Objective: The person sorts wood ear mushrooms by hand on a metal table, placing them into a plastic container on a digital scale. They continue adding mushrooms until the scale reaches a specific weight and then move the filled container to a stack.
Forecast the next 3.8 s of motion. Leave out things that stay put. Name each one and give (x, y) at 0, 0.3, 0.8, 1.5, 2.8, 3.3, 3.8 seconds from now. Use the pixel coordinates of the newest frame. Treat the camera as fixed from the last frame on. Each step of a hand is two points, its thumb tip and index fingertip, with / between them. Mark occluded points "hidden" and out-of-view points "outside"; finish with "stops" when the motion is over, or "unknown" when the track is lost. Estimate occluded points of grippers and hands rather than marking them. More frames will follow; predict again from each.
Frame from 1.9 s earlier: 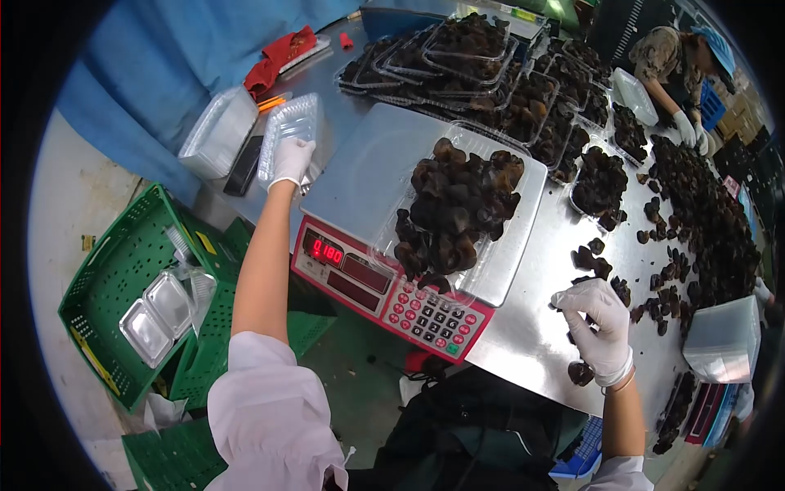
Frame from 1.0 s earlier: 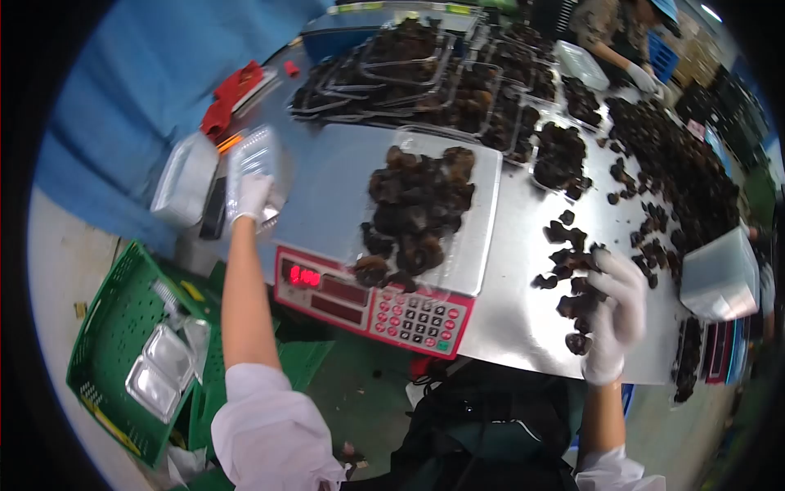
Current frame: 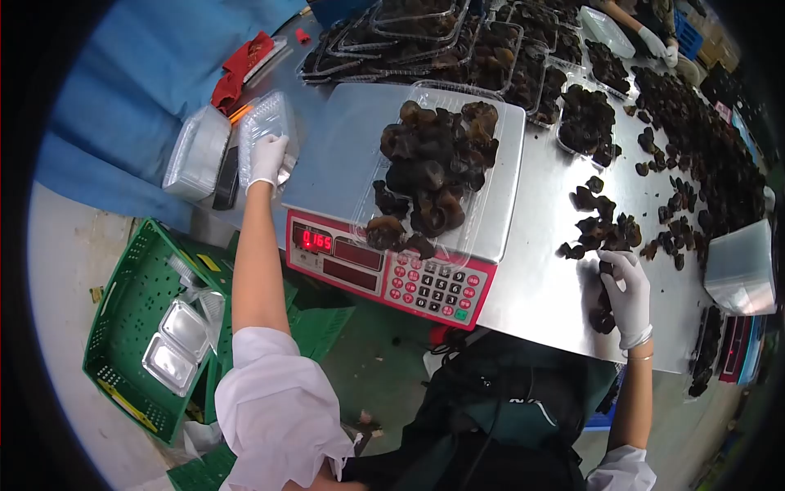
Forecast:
clear tray filled with mushrooms: (432, 172) (432, 172) (432, 172) (432, 172) (432, 172) (444, 169) (561, 120)
dark wood ear mushroom: (607, 270) (546, 234) (505, 168) (525, 136) hidden hidden hidden
left hand: (285, 139)/(286, 149) (285, 140)/(285, 150) (284, 139)/(285, 148) (285, 139)/(286, 150) (332, 147)/(338, 129) (380, 175)/(386, 147) (524, 117)/(526, 109)
right hand: (607, 278)/(604, 257) (548, 248)/(541, 209) (506, 193)/(481, 141) (512, 159)/(501, 111) (545, 201)/(538, 189) (501, 199)/(515, 202) (603, 144)/(607, 154)

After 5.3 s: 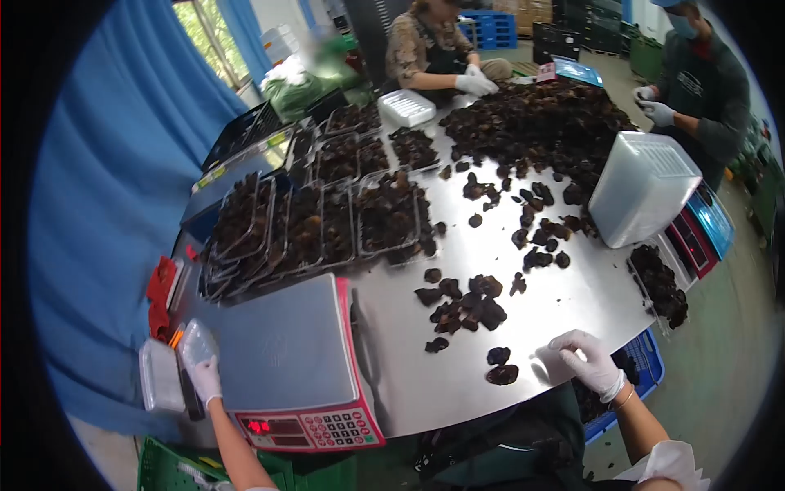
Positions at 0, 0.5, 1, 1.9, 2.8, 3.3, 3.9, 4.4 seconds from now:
clear tray filled with mushrooms: (659, 285) (659, 285) (658, 285) (606, 271) (349, 203) stops
clear plastic tray: (199, 350) hidden hidden (460, 353) (456, 342) (460, 351) (309, 344) (328, 345)
left hand: (214, 358)/(214, 367) (193, 339)/(188, 343) (189, 352)/(185, 352) (476, 407)/(470, 406) (485, 412)/(469, 386) (478, 408)/(477, 391) (355, 405)/(333, 384) (433, 312)/(430, 283)
right hand: (563, 356)/(555, 349) (599, 366)/(592, 361) (687, 328)/(682, 322) (662, 321)/(648, 292) (346, 231)/(357, 216) (412, 256)/(405, 237) (526, 358)/(525, 327) (495, 316)/(486, 287)

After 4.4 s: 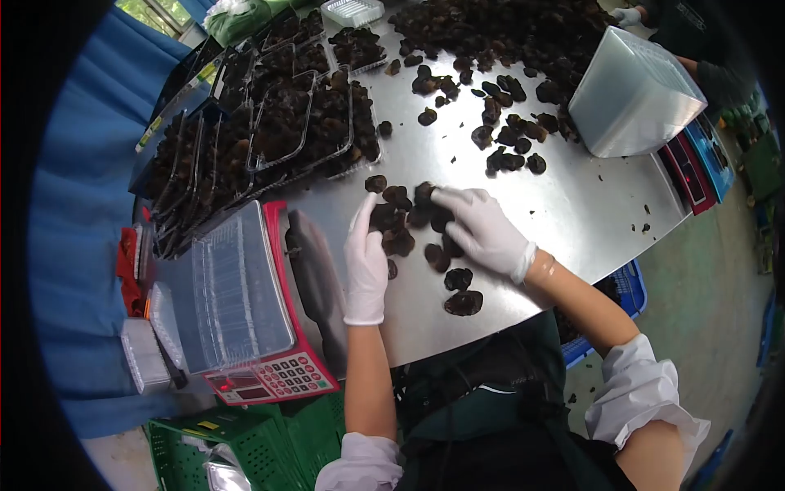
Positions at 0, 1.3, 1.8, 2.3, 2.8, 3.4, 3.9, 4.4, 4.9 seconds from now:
handful of wood ear mushrooms: (415, 221) (444, 254) (444, 254) (445, 253) (442, 261) (444, 255) (245, 297) (240, 290) (240, 290)
small brown wood ear mushroom: (375, 184) (375, 184) (375, 184) (375, 184) (375, 184) (375, 184) (375, 184) (375, 184) (263, 233)
left hand: (373, 231)/(367, 195) (296, 346)/(277, 312) (344, 331)/(289, 306) (427, 293)/(370, 211) (423, 296)/(403, 240) (443, 288)/(414, 226) (268, 321)/(214, 274) (243, 361)/(198, 328) (438, 307)/(383, 272)
right hand: (451, 232)/(438, 196) (519, 252)/(508, 246) (485, 295)/(492, 282) (476, 290)/(474, 188) (475, 294)/(448, 230) (460, 280)/(434, 227) (277, 298)/(222, 280) (280, 199)/(276, 195) (260, 248)/(249, 236)

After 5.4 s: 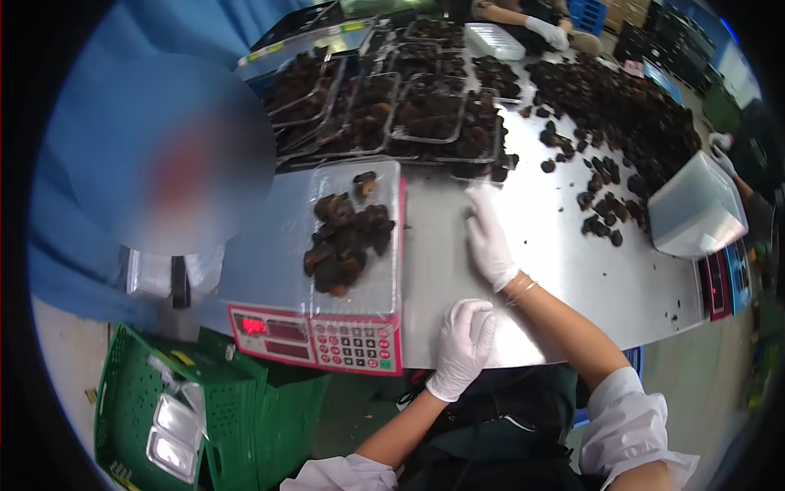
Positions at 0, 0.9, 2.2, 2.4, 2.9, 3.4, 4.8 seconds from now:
round dark wood ear mushroom: hidden hidden (623, 229) (608, 229) (542, 258) stops
dark wood ear mushroom: hidden hidden hidden hidden (530, 272) (530, 272) (492, 281)
cluster of dark mushroom pieces: hidden (602, 213) (602, 213) (607, 207) (607, 232) (590, 242) (579, 244)
left hand: (494, 319)/(486, 305) (307, 287)/(298, 253) (544, 336)/(552, 312) (544, 336)/(552, 312) (546, 333)/(552, 311) (512, 299)/(517, 272) (488, 293)/(489, 287)
right hand: (469, 219)/(471, 191) (654, 380)/(651, 378) (633, 300)/(645, 277) (609, 216)/(629, 189) (591, 290)/(587, 265) (582, 290)/(581, 265) (546, 285)/(551, 276)

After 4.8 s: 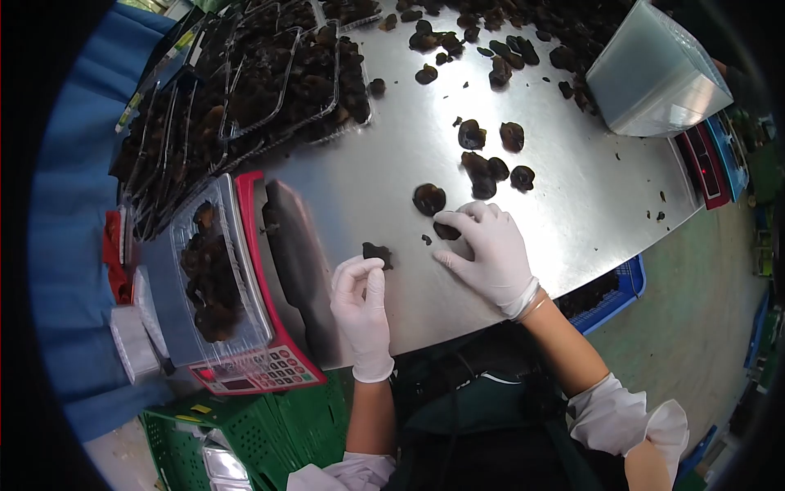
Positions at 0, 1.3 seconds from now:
round dark wood ear mushroom: (429, 199) (398, 225)
left hand: (377, 271)/(376, 262) (401, 244)/(393, 230)
right hand: (449, 238)/(450, 224) (549, 242)/(580, 204)

